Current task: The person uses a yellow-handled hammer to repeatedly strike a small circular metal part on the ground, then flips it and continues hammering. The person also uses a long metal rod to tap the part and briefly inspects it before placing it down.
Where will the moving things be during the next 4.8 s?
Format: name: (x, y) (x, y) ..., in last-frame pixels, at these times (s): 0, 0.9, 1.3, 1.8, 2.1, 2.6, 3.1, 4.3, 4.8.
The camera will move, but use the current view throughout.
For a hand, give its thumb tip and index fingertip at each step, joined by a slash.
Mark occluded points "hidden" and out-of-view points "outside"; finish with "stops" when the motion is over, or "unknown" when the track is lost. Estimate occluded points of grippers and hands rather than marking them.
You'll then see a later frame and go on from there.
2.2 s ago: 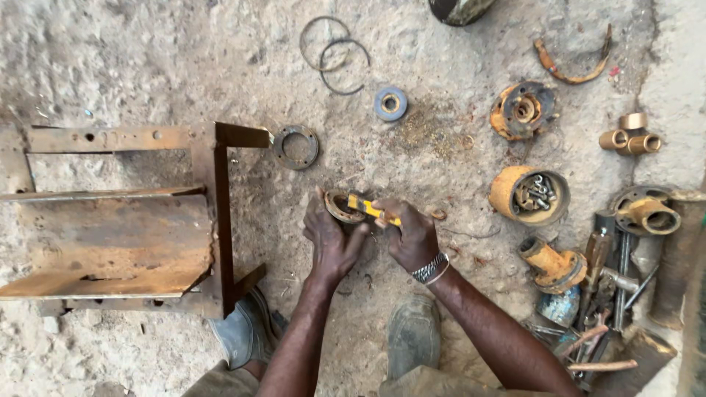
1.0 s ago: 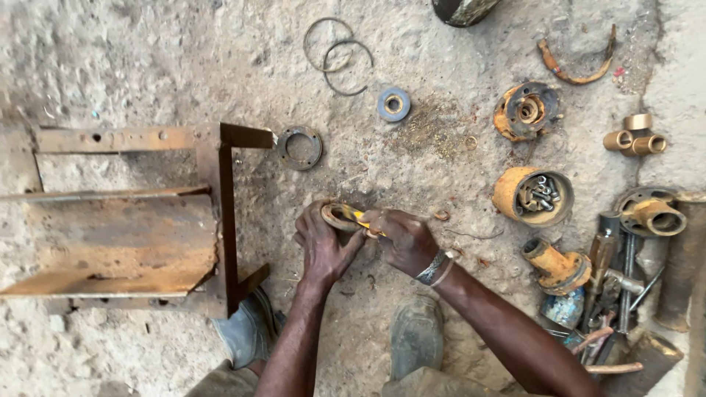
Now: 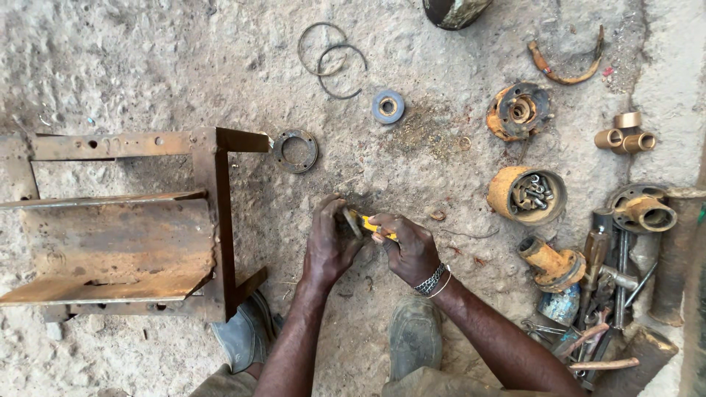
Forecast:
rusty metal flange ring: (351, 223) (342, 217) (341, 217) (349, 216) (353, 217) (353, 218) (353, 220) (346, 209) (347, 218)
left hand: (367, 237)/(341, 201) (365, 229)/(324, 205) (359, 232)/(317, 206) (375, 228)/(336, 203) (375, 224)/(337, 197) (375, 221)/(333, 210) (376, 223)/(328, 220) (365, 225)/(331, 184) (367, 229)/(334, 199)
right hand: (380, 233)/(381, 222) (389, 228)/(384, 231) (382, 221)/(382, 222) (401, 237)/(387, 226) (402, 230)/(391, 229) (402, 241)/(387, 240) (397, 240)/(392, 242) (383, 219)/(394, 207) (382, 235)/(381, 237)

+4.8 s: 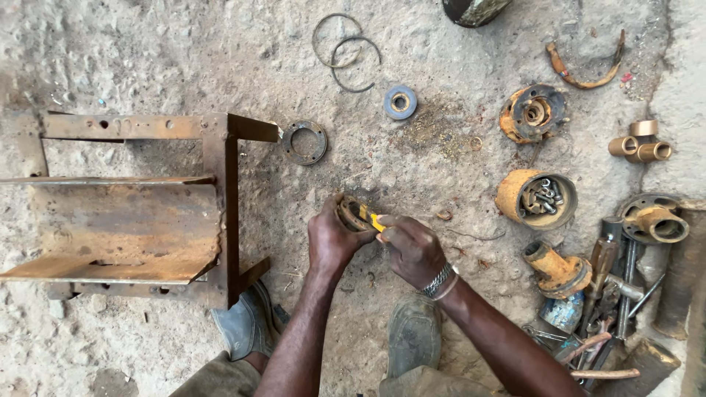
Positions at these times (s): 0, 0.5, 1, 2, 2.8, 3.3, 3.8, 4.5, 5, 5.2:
yellow-handled hand tool: (378, 222) (403, 217) (423, 211) (386, 198) (391, 200) (384, 198) (392, 209) (427, 204) (421, 206) (409, 205)
left hand: (374, 226)/(341, 194) (371, 238)/(337, 196) (366, 236)/(342, 197) (366, 237)/(339, 194) (369, 239)/(340, 193) (371, 239)/(342, 193) (375, 229)/(337, 190) stops
right hand: (389, 233)/(388, 235) (408, 222)/(421, 220) (412, 216)/(417, 203) (374, 189)/(383, 197) (371, 190)/(380, 191) (367, 194)/(376, 196) (388, 203)/(394, 207) (396, 191)/(402, 194) (404, 194)/(405, 196) (392, 197)/(395, 199)

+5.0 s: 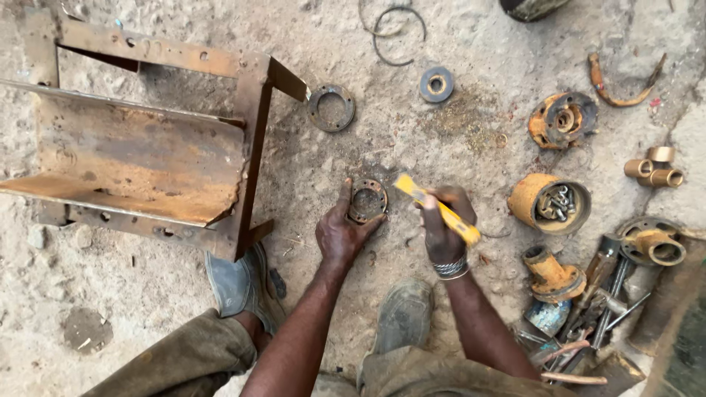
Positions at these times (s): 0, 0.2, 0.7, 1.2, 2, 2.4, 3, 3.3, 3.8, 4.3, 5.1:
yellow-handled hand tool: (437, 208) (423, 206) (419, 200) (412, 198) (414, 197) (430, 218) (409, 204) (410, 202) (407, 210) (412, 215) (435, 227)
left hand: (382, 219)/(346, 178) (382, 222)/(347, 180) (383, 222)/(348, 180) (384, 220)/(346, 178) (385, 216)/(348, 174) (383, 217)/(344, 175) (385, 219)/(346, 175) (383, 215)/(343, 172) (385, 217)/(345, 173) (383, 216)/(344, 174) (370, 205)/(346, 189)
right hand: (423, 194)/(423, 196) (408, 196)/(410, 198) (407, 190)/(410, 196) (404, 194)/(406, 193) (399, 184)/(401, 186) (408, 198)/(409, 196) (404, 195)/(405, 197) (398, 195)/(405, 195) (396, 203)/(405, 203) (403, 202)/(408, 203) (417, 214)/(420, 211)

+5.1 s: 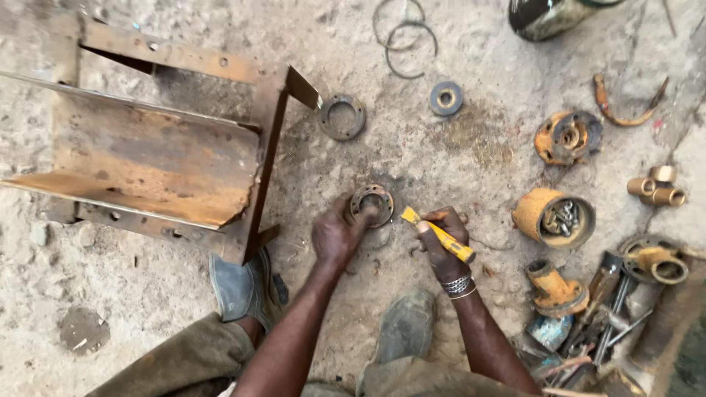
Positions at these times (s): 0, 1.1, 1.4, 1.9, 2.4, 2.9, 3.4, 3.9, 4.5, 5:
rusty metal flange ring: (372, 206) (367, 193) stops
yellow-handled hand tool: (437, 233) (430, 202) (424, 208) (424, 200) (421, 204) (435, 198) (425, 204) stops
left hand: (372, 209)/(349, 192) (356, 207)/(341, 179) (358, 211)/(342, 184) (357, 211)/(343, 187) (358, 210)/(344, 183) (357, 208)/(344, 187) (358, 210)/(342, 180) (360, 211)/(346, 182) (360, 213)/(346, 179) (359, 212)/(346, 185)
right hand: (419, 219)/(422, 217) (421, 192)/(425, 193) (412, 200)/(417, 200) (411, 186)/(415, 193) (417, 191)/(418, 197) (428, 181)/(428, 190) (420, 186)/(418, 195) (415, 190)/(419, 200) (415, 178)/(417, 189) (413, 185)/(413, 196)

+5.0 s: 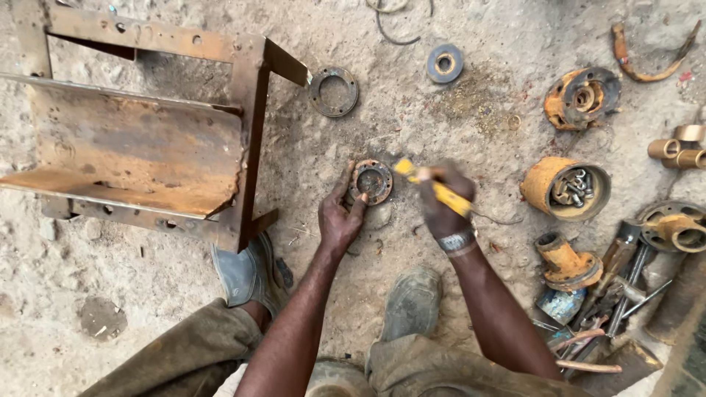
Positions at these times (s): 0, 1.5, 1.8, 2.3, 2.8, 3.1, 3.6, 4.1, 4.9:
rusty metal flange ring: (371, 182) (368, 175) (371, 181) (367, 176) (373, 183) (363, 174) (366, 175) (365, 201) (361, 294)
yellow-handled hand tool: (434, 186) (462, 198) (434, 190) (418, 192) (429, 206) (473, 196) outside stops
long metal rod with brown handle: (602, 288) (602, 288) (602, 288) (602, 288) (602, 288) (602, 288) (602, 288) (586, 356) outside
left hand: (364, 197)/(350, 169) (355, 180)/(348, 171) (359, 185)/(345, 177) (357, 186)/(341, 177) (360, 184)/(347, 176) (365, 184)/(343, 166) (400, 180)/(334, 159) (324, 245)/(309, 241) (301, 277)/(370, 227)
right hand: (418, 168)/(419, 179) (465, 199)/(457, 195) (424, 177)/(423, 186) (417, 191)/(421, 193) (419, 196)/(422, 197) (430, 195)/(443, 181) (558, 310)/(578, 299) (512, 291)/(541, 272) outside

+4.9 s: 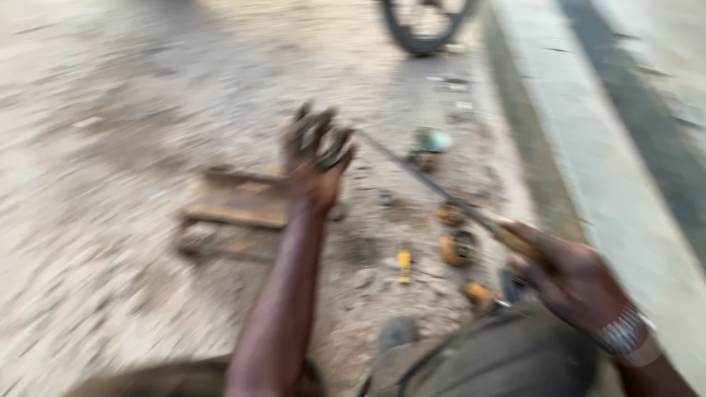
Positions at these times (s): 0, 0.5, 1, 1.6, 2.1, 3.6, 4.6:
rusty metal flange ring: (320, 143) (320, 145) (310, 135) (306, 110) (273, 90) (280, 81) (234, 99)
long metal rod with brown handle: (447, 196) (444, 238) (423, 234) (425, 218) (406, 189) (404, 239) (446, 191)
left hand: (287, 129)/(309, 109) (282, 141)/(299, 103) (320, 132)/(328, 102) (311, 96)/(317, 74) (263, 75)/(264, 45) (241, 95)/(265, 26) (178, 126)/(160, 11)
right hand: (520, 262)/(514, 220) (518, 312)/(510, 274) (473, 316)/(456, 285) (481, 269)/(485, 239) (465, 249)/(465, 209) (457, 311)/(460, 273) (477, 271)/(469, 227)

